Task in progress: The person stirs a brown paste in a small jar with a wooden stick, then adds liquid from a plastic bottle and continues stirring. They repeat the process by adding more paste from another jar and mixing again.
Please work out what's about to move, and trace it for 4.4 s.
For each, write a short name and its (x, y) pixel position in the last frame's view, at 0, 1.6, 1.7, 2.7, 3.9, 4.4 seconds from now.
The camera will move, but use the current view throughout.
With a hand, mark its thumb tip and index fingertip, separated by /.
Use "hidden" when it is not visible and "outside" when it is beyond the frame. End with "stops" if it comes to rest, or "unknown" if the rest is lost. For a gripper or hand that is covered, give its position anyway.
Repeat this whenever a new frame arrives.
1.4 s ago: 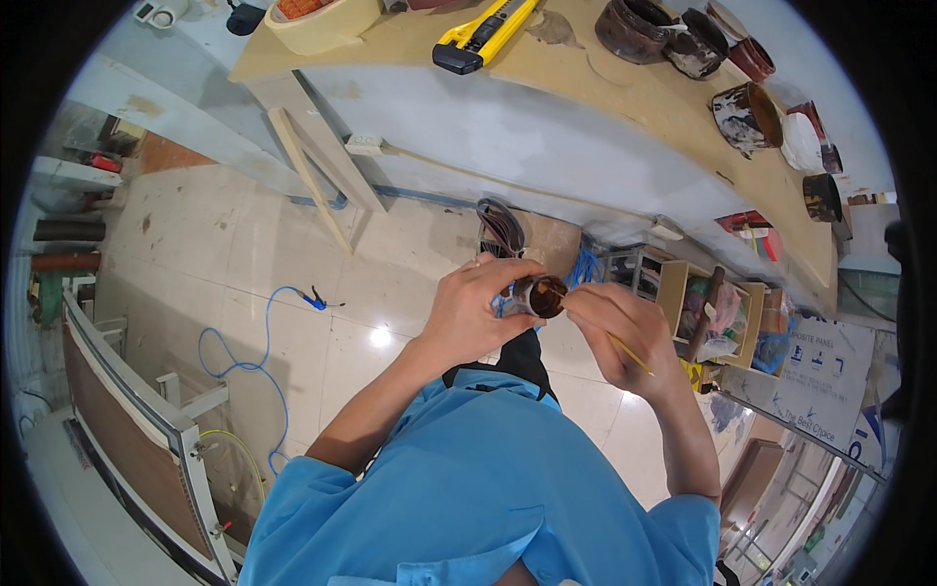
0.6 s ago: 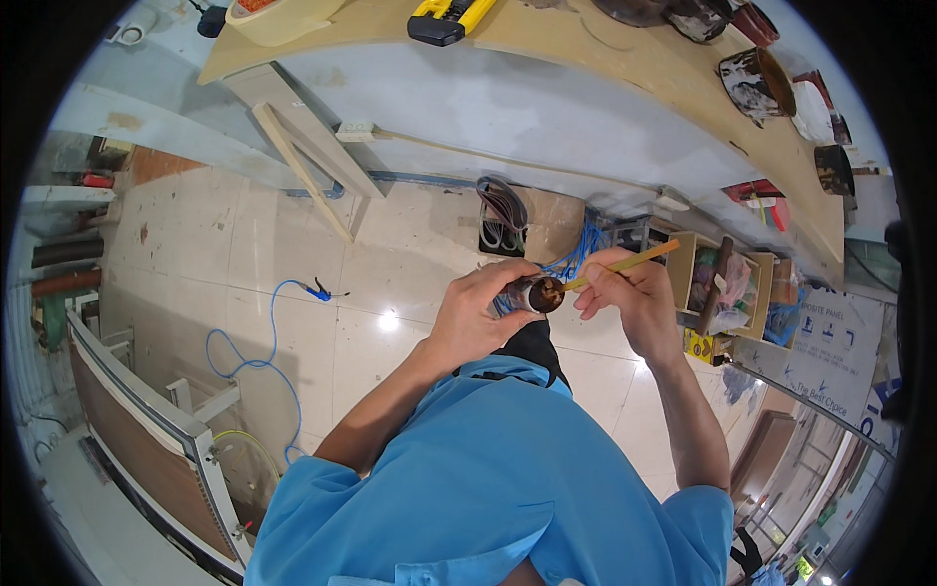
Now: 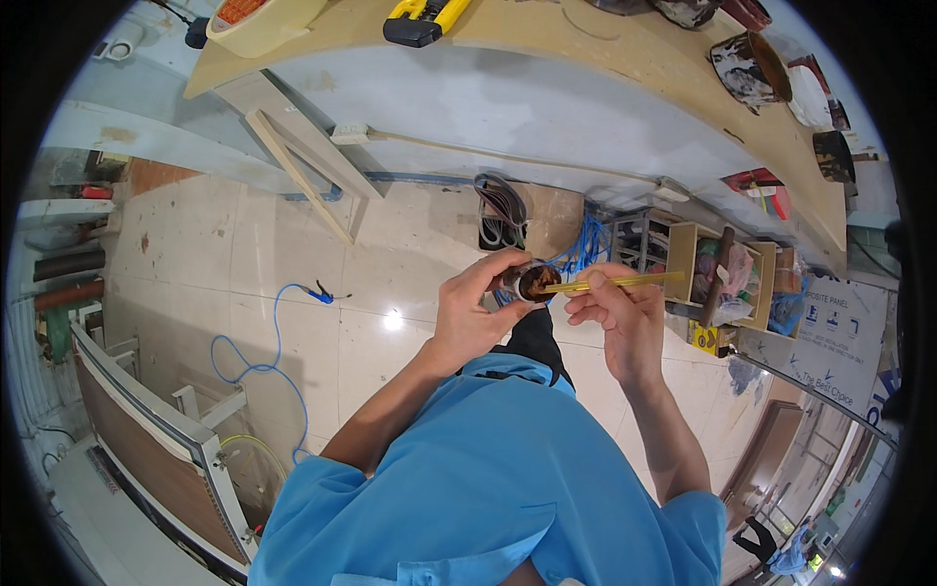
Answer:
flat yellow wooden stirring stick: (611, 283) (593, 314) (594, 317) (613, 283) (605, 314) (615, 307)
right hand: (596, 274)/(581, 272) (568, 299)/(561, 284) (567, 301)/(560, 285) (589, 277)/(573, 284) (581, 300)/(569, 292) (598, 298)/(580, 292)

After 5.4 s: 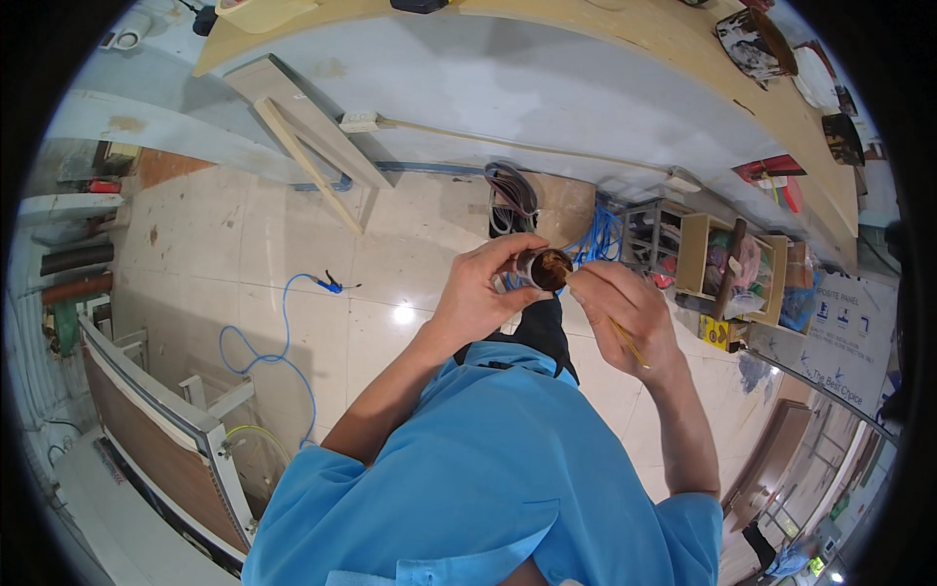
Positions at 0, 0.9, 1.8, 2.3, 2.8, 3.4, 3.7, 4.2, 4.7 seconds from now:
small jar of brown paste: (545, 268) (551, 267) (545, 259) (547, 258) (545, 256) (550, 250) (563, 225) (648, 170) (763, 32)
flat yellow wooden stirring stick: (608, 322) (627, 266) (614, 276) (618, 305) (629, 286) (639, 268) (691, 239) (796, 196) hidden
left hand: (546, 294)/(543, 243) (538, 287)/(543, 239) (547, 281)/(534, 232) (545, 285)/(541, 233) (543, 283)/(537, 228) (544, 282)/(544, 221) (562, 264)/(555, 194) (640, 227)/(639, 127) (758, 81)/outside
right hand: (581, 293)/(576, 278) (611, 259)/(595, 257) (604, 264)/(586, 258) (589, 281)/(581, 266) (599, 272)/(588, 267) (607, 267)/(595, 259) (676, 230)/(652, 221) (812, 192)/(783, 166) unknown

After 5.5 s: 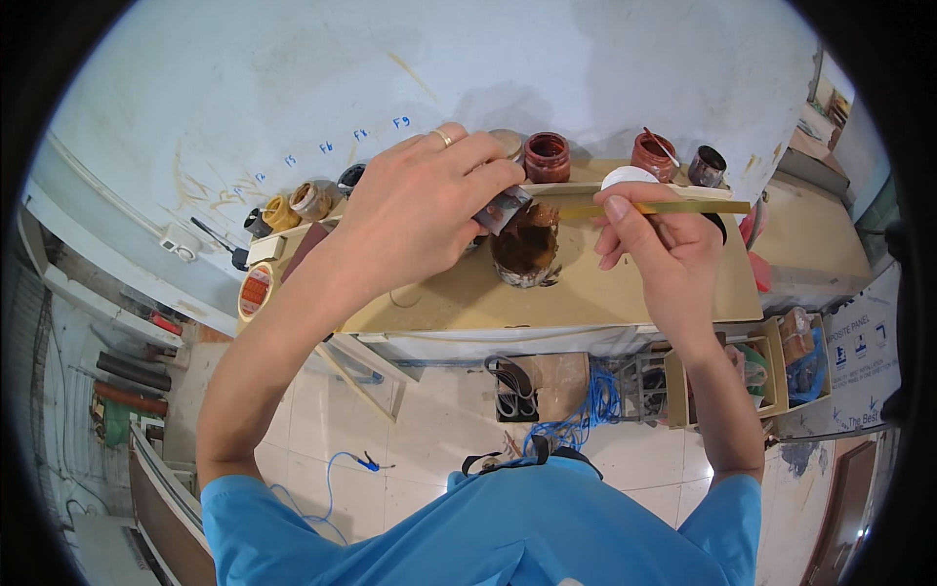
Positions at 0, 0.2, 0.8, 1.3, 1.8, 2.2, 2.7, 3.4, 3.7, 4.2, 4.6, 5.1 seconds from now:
small jar of brown paste: (501, 209) (511, 214) (530, 199) (493, 181) (488, 175) (534, 207) (534, 213) (534, 213) (534, 213) hidden hidden hidden
flat yellow wooden stirring stick: (647, 208) (637, 222) (608, 222) (591, 255) (628, 272) (688, 315) (629, 483) outside outside outside outside hidden
paint-stained mixing cup with brown mixture: (524, 252) (524, 252) (524, 252) (527, 250) (551, 262) (603, 291) (554, 435) outside outside outside outside outside
left hand: (475, 217)/(509, 179) (485, 207)/(522, 184) (489, 194)/(537, 172) (473, 203)/(499, 151) (483, 211)/(487, 158) (518, 231)/(536, 183) (521, 447)/(554, 365) outside/(617, 581) outside outside outside outside
right hand: (614, 205)/(596, 198) (597, 220)/(582, 216) (565, 235)/(561, 234) (525, 284)/(556, 221) (538, 291)/(559, 228) (585, 325)/(615, 257) (527, 458)/(584, 396) outside outside outside outside unknown

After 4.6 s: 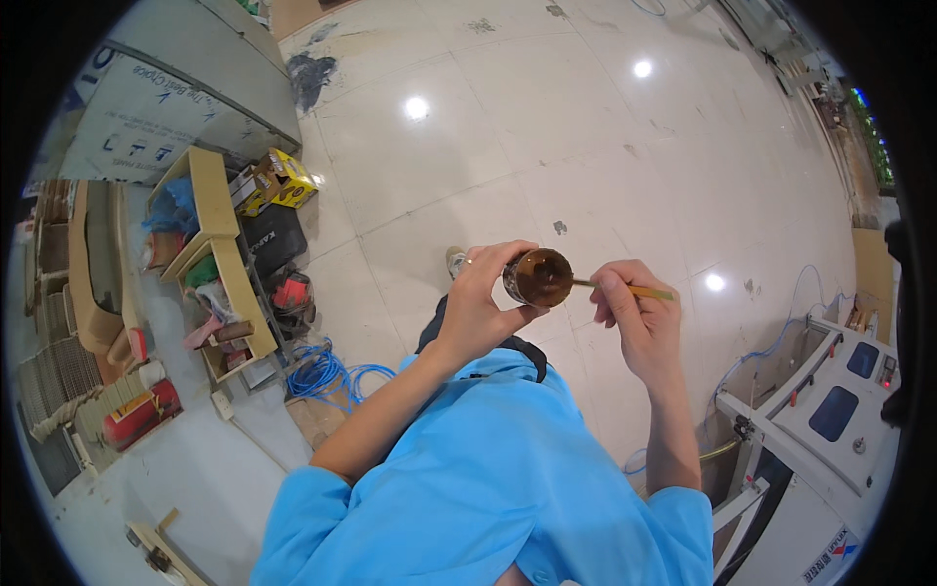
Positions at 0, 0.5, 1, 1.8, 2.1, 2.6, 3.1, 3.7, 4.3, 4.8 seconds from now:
flat yellow wooden stirring stick: (615, 287) (628, 146) (630, 32) outside outside outside outside outside outside outside
paint-stained mixing cup with brown mixture: (539, 277) (556, 153) (577, 52) outside outside outside outside outside outside outside
left hand: (546, 309)/(537, 249) (561, 190)/(557, 134) (585, 78)/(572, 44) outside outside outside outside outside outside outside
right hand: (609, 278)/(593, 282) (619, 135)/(604, 143) (618, 23)/(611, 31) outside outside outside outside outside outside outside

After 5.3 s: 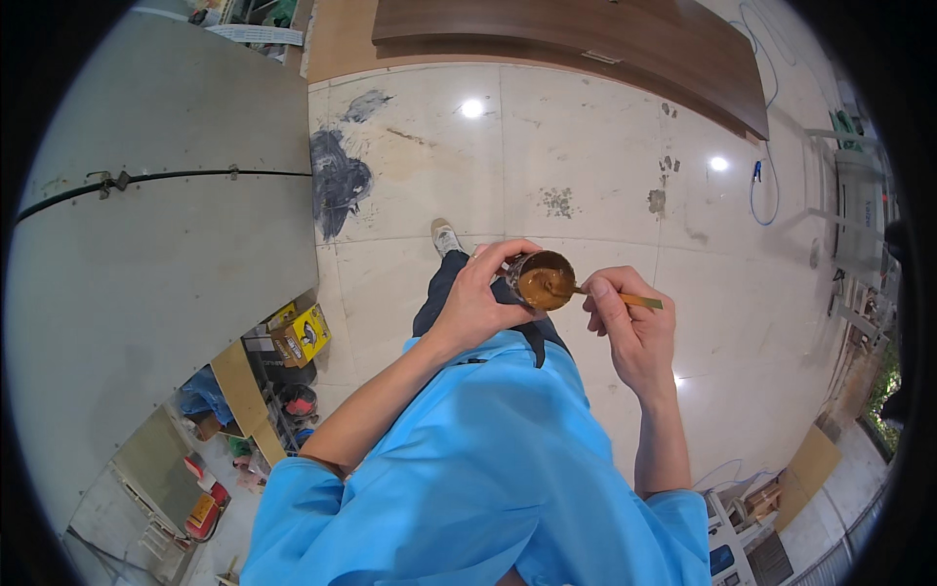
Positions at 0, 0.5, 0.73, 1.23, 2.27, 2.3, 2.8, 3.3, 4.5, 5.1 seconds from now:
flat yellow wooden stirring stick: (611, 296) (616, 297) (628, 292) (635, 301) (646, 281) (646, 282) (654, 286) (632, 292) (639, 303) (624, 313)
paint-stained mixing cup with brown mixture: (542, 280) (553, 282) (556, 279) (560, 273) (558, 268) (559, 268) (554, 265) (558, 273) stops
left hand: (542, 316)/(537, 252) (550, 318)/(547, 256) (554, 318)/(551, 251) (558, 311)/(555, 247) (559, 302)/(558, 238) (558, 302)/(557, 239) (551, 301)/(550, 236) (556, 307)/(554, 243) (555, 313)/(555, 251) (548, 309)/(552, 246)
right hand: (597, 282)/(585, 289) (605, 283)/(593, 290) (621, 280)/(604, 286) (651, 297)/(631, 303) (649, 264)/(636, 270) (651, 265)/(639, 273) (665, 272)/(650, 275) (625, 291)/(622, 296) (643, 318)/(644, 314) (618, 334)/(617, 323)

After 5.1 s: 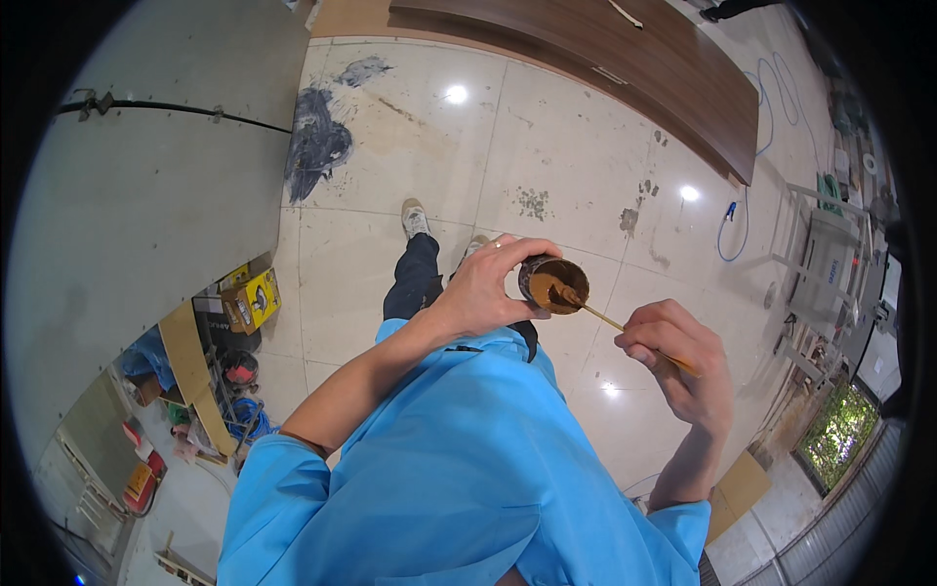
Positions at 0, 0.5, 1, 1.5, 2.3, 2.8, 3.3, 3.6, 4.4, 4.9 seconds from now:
flat yellow wooden stirring stick: (632, 334) (634, 316) (655, 313) (652, 309) (645, 310) (649, 305) (646, 318) (642, 319) (609, 299) (612, 309)
paint-stained mixing cup with brown mixture: (555, 284) (555, 281) (555, 278) (562, 280) (553, 276) (562, 282) (562, 289) (558, 287) (543, 280) (534, 279)
left hand: (544, 315)/(561, 256) (545, 310)/(558, 251) (546, 306)/(557, 247) (557, 313)/(563, 251) (546, 307)/(552, 246) (554, 309)/(562, 251) (555, 319)/(562, 259) (550, 317)/(557, 257) (539, 310)/(542, 251) (532, 311)/(532, 248)
right hand: (624, 353)/(625, 342) (622, 333)/(628, 322) (654, 321)/(653, 317) (667, 302)/(654, 305) (641, 311)/(643, 312) (653, 302)/(645, 302) (651, 315)/(648, 322) (633, 322)/(639, 323) (600, 290)/(588, 292) (605, 298)/(589, 297)

